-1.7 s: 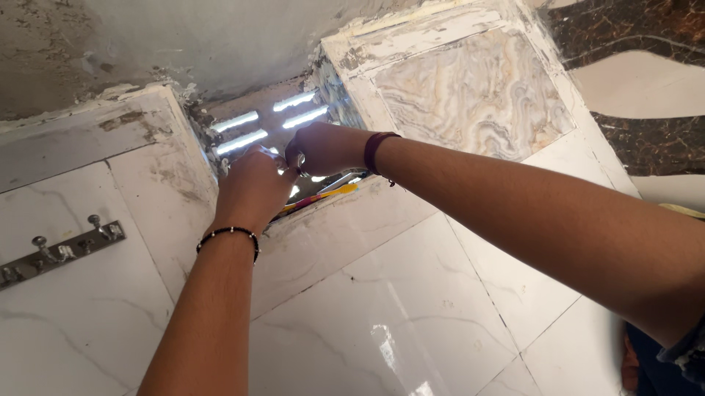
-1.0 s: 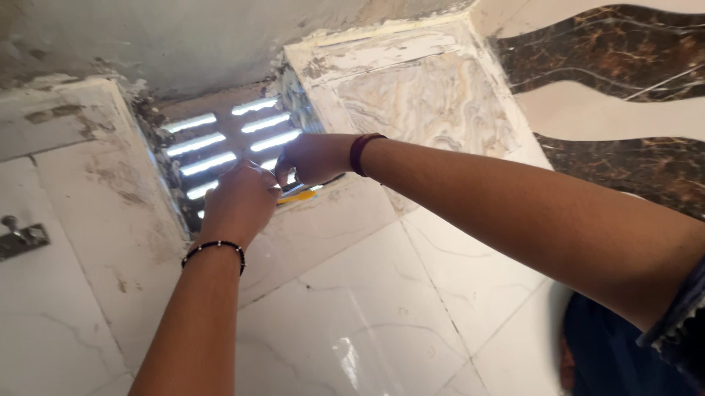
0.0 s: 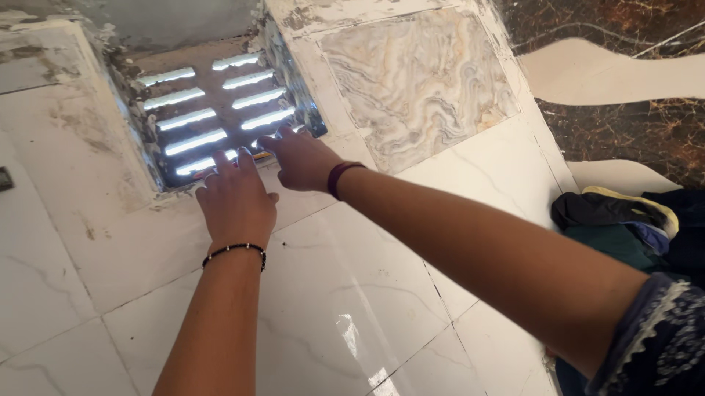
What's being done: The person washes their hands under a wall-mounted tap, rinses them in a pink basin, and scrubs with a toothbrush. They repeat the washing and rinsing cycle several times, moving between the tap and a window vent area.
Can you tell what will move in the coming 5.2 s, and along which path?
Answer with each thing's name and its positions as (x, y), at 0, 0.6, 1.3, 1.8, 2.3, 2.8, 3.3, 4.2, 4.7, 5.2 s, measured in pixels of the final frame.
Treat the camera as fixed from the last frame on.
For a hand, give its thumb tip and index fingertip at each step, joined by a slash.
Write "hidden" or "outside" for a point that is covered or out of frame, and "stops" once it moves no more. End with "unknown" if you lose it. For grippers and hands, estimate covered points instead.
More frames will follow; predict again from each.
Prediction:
pink and yellow toothbrush: (251, 158) (227, 156) (210, 181) (210, 186) (299, 244) (489, 249) outside hidden hidden hidden
left hand: (274, 198)/(239, 155) (230, 179)/(225, 144) (220, 179)/(212, 176) (216, 183)/(212, 177) (315, 232)/(310, 235) (491, 249)/(500, 248) outside unknown
right hand: (287, 172)/(262, 142) (279, 147)/(285, 139) (277, 151)/(263, 150) (279, 163)/(256, 130) (327, 234)/(319, 224) (523, 241)/(518, 242) outside unknown

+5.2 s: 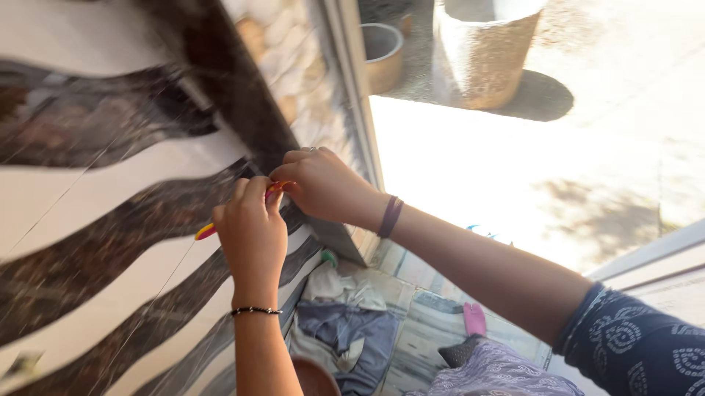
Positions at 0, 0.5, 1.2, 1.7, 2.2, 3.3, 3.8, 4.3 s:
pink and yellow toothbrush: (251, 202) (375, 116) (395, 136) (403, 170) (405, 223) (405, 245) hidden hidden
left hand: (277, 187)/(272, 190) (395, 104)/(394, 108) (409, 128)/(407, 132) (411, 168)/(411, 167) (409, 221)/(409, 219) (410, 249)/(407, 245) (418, 213)/(411, 208) (428, 147)/(420, 135)
right hand: (282, 192)/(275, 185) (398, 101)/(398, 102) (419, 120)/(413, 127) (417, 162)/(417, 161) (414, 214)/(411, 215) (413, 246)/(410, 238) (418, 215)/(413, 209) (426, 152)/(419, 142)

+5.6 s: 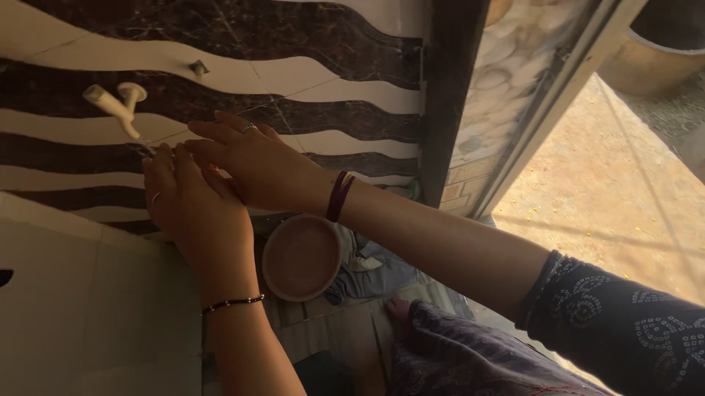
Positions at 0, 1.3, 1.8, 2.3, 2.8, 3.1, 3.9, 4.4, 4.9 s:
left hand: (206, 165)/(185, 147) outside unknown
right hand: (211, 178)/(186, 147) outside unknown

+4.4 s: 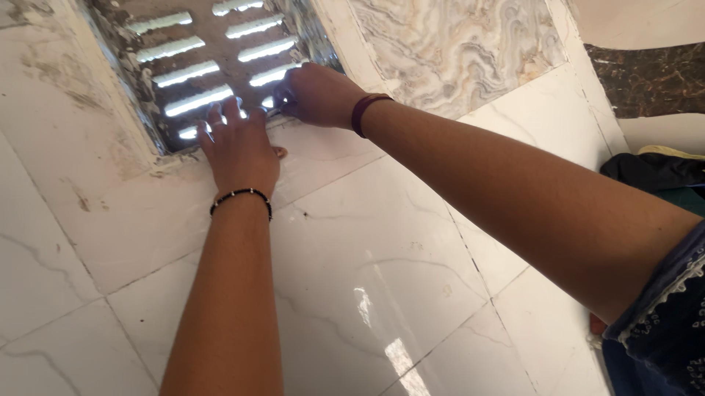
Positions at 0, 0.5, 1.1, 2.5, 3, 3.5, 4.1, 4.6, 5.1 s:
small white and silver sachet: (278, 109) (276, 96) (274, 80) (431, 261) outside outside hidden hidden hidden
left hand: (280, 149)/(261, 117) (281, 151)/(255, 112) (280, 148)/(261, 110) (416, 243)/(405, 239) (676, 290)/(672, 301) outside unknown
right hand: (286, 108)/(285, 108) (286, 98)/(283, 106) (282, 60)/(286, 65) (423, 249)/(423, 251) (681, 305)/(672, 303) outside unknown

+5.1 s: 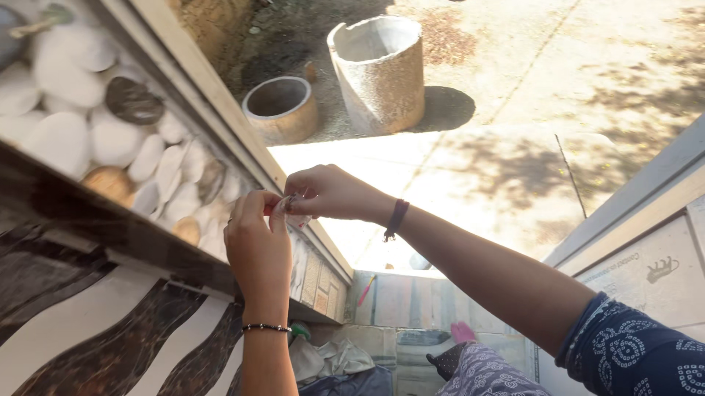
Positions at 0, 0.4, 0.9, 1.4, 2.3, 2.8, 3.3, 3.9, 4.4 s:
small white and silver sachet: (295, 210) (350, 161) (366, 201) (375, 251) (364, 287) (358, 292) (363, 277) hidden hidden
left hand: (282, 204)/(277, 209) (339, 147)/(336, 149) (358, 189)/(356, 191) (370, 242)/(370, 242) (362, 286)/(362, 286) (356, 298)/(350, 298) (370, 279)/(364, 276) (358, 213)/(345, 203) (319, 243)/(289, 236)
right hand: (286, 206)/(295, 208) (350, 149)/(351, 153) (368, 192)/(367, 192) (375, 247)/(373, 245) (376, 291)/(371, 288) (377, 287)/(370, 283) (378, 278)/(369, 271) (357, 220)/(349, 204) (324, 264)/(291, 234)

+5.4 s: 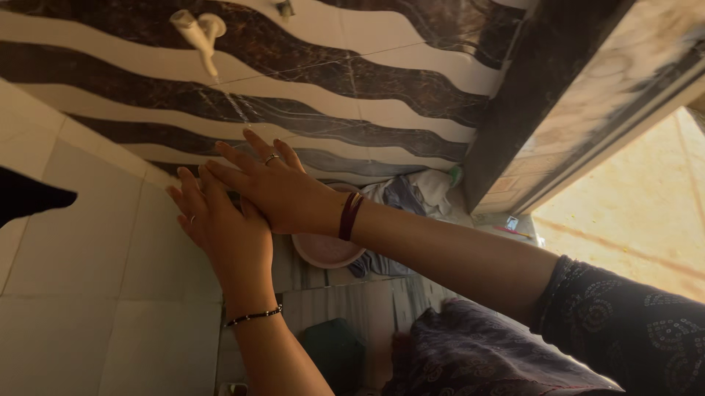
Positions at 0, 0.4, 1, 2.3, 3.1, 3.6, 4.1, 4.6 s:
left hand: (240, 194)/(203, 164) (112, 225)/(59, 215) outside unknown
right hand: (240, 214)/(206, 164) (124, 243)/(66, 212) outside unknown

